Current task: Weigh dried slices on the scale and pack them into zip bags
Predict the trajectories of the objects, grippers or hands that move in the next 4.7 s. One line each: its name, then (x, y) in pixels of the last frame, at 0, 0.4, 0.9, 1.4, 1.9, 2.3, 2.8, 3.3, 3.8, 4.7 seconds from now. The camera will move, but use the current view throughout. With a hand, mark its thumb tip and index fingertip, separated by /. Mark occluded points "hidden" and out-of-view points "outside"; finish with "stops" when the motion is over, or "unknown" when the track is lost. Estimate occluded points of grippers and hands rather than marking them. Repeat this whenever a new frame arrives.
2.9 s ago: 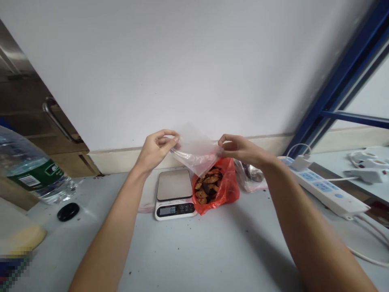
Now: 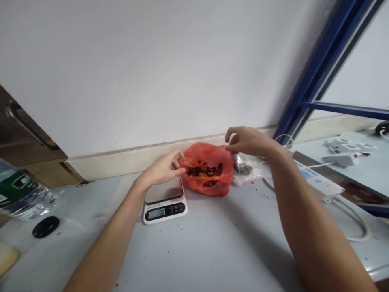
clear zip bag: (246, 168) (248, 168) (241, 142) (174, 155) (175, 165) (172, 172) (174, 164) (178, 148) (199, 153) (184, 145)
red plastic bag of dried slices: (207, 170) (208, 173) (206, 179) stops
left hand: (186, 168)/(184, 162) (211, 194)/(210, 185) (198, 152)/(197, 150) (165, 147)/(170, 130) (161, 154)/(162, 148) (177, 176)/(180, 179) (163, 164)/(166, 168) (168, 140)/(165, 134) (183, 145)/(176, 137) (181, 136)/(174, 137)
right hand: (231, 150)/(227, 146) (234, 158)/(239, 150) (244, 135)/(242, 134) (190, 155)/(189, 144) (179, 171)/(193, 170) (174, 175)/(186, 175) (190, 158)/(189, 158) (186, 163)/(182, 132) (223, 166)/(233, 169) (201, 152)/(206, 149)

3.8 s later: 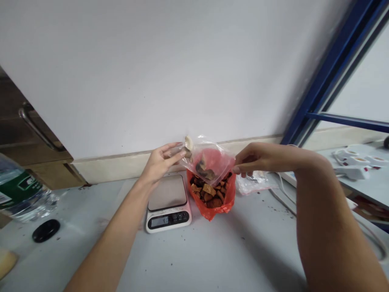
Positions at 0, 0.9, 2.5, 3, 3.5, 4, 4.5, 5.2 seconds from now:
clear zip bag: (207, 161) (194, 153) (122, 214) (134, 207) stops
clear zip bag: (253, 182) (253, 182) (253, 182) (253, 182) (254, 176) (259, 159) (225, 163) (181, 177)
left hand: (191, 152)/(183, 143) (190, 143)/(182, 143) (144, 200)/(147, 183) (168, 174)/(170, 164) (227, 203)/(225, 211) unknown
right hand: (231, 175)/(241, 179) (208, 159)/(213, 156) (126, 243)/(119, 242) (214, 154)/(207, 155) (252, 174)/(257, 174) (260, 150)/(263, 147) (228, 150)/(231, 141) (193, 174)/(206, 175)

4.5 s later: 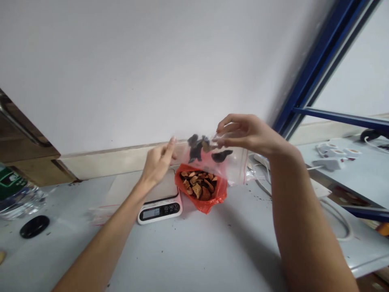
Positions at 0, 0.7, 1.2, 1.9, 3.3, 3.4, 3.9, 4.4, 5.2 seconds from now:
clear zip bag: (211, 156) (169, 171) (170, 175) (179, 154) (183, 141) (178, 140) (115, 199) (111, 201) (114, 207)
left hand: (182, 140)/(180, 161) (163, 151)/(157, 144) (172, 176)/(175, 181) (166, 143)/(169, 143) (166, 135)/(163, 139) (157, 139)/(154, 146) (104, 180)/(104, 179) (95, 186)/(96, 187) (133, 204)/(140, 179)
right hand: (214, 143)/(218, 135) (181, 167)/(194, 168) (178, 174)/(186, 173) (189, 165)/(177, 143) (205, 155)/(210, 155) (198, 147)/(206, 145) (137, 161)/(132, 168) (109, 225)/(117, 227) (132, 230)/(108, 232)

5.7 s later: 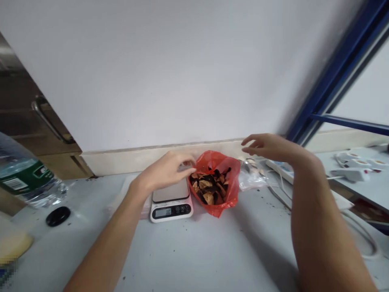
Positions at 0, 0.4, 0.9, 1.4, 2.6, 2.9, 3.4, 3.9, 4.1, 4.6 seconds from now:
clear zip bag: (253, 173) (256, 173) (243, 142) (201, 150) (187, 178) (187, 177) (191, 174) (203, 150) (207, 156) (210, 155)
left hand: (194, 170)/(196, 171) (223, 204)/(222, 197) (213, 172)/(211, 172) (188, 145)/(185, 142) (188, 175)/(188, 186) (185, 176)/(180, 184) (192, 163)/(193, 173) (185, 144)/(180, 136) (192, 147)/(186, 142) (206, 147)/(206, 145)
right hand: (240, 151)/(238, 150) (248, 175)/(257, 174) (254, 139)/(258, 137) (214, 151)/(222, 156) (197, 173)/(201, 164) (201, 171)/(204, 164) (201, 174)/(194, 175) (217, 164)/(204, 144) (231, 173)/(238, 179) (224, 162)/(220, 164)

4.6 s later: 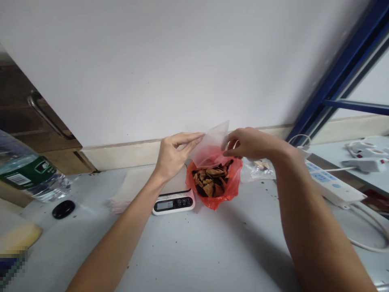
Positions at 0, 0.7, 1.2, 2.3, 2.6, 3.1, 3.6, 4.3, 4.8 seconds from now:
clear zip bag: (210, 146) (142, 146) (112, 200) (134, 195) (144, 194) stops
clear zip bag: (258, 169) (258, 169) (258, 169) (258, 169) (258, 169) (255, 163) (261, 133) (205, 160) (189, 169)
red plastic bag of dried slices: (213, 180) (213, 180) (213, 180) (213, 180) (213, 180) (215, 172) (215, 176) (212, 178) (212, 178)
left hand: (206, 138)/(206, 136) (151, 144)/(150, 148) (106, 176)/(111, 174) (149, 181)/(151, 169) (177, 158)/(181, 157) (219, 189)/(220, 183) (219, 187)/(221, 185) (198, 146)/(191, 145) (191, 156)/(184, 160)
right hand: (225, 154)/(222, 156) (188, 140)/(196, 137) (126, 194)/(127, 196) (158, 213)/(150, 218) (230, 144)/(222, 140) (258, 169)/(254, 154) (258, 139)/(256, 128) (212, 159)/(205, 144) (199, 165)/(206, 166)

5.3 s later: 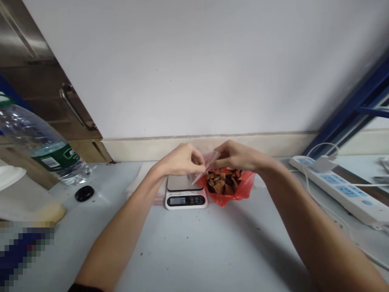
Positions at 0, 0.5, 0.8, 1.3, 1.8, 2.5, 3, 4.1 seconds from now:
clear zip bag: (201, 167) (202, 161) (202, 152) (208, 142) (230, 147) (227, 147) (227, 140) (142, 182)
left hand: (201, 170)/(202, 175) (202, 157)/(203, 164) (196, 139)/(197, 140) (195, 138)/(186, 120) (229, 141)/(228, 133) (222, 145)/(227, 137) (219, 125)/(223, 128) (123, 167)/(125, 165)
right hand: (211, 168)/(217, 171) (210, 158)/(207, 164) (208, 165)/(200, 141) (246, 166)/(232, 161) (244, 164)/(236, 152) (240, 158)/(236, 161) (237, 157)/(230, 160) (141, 194)/(140, 201)

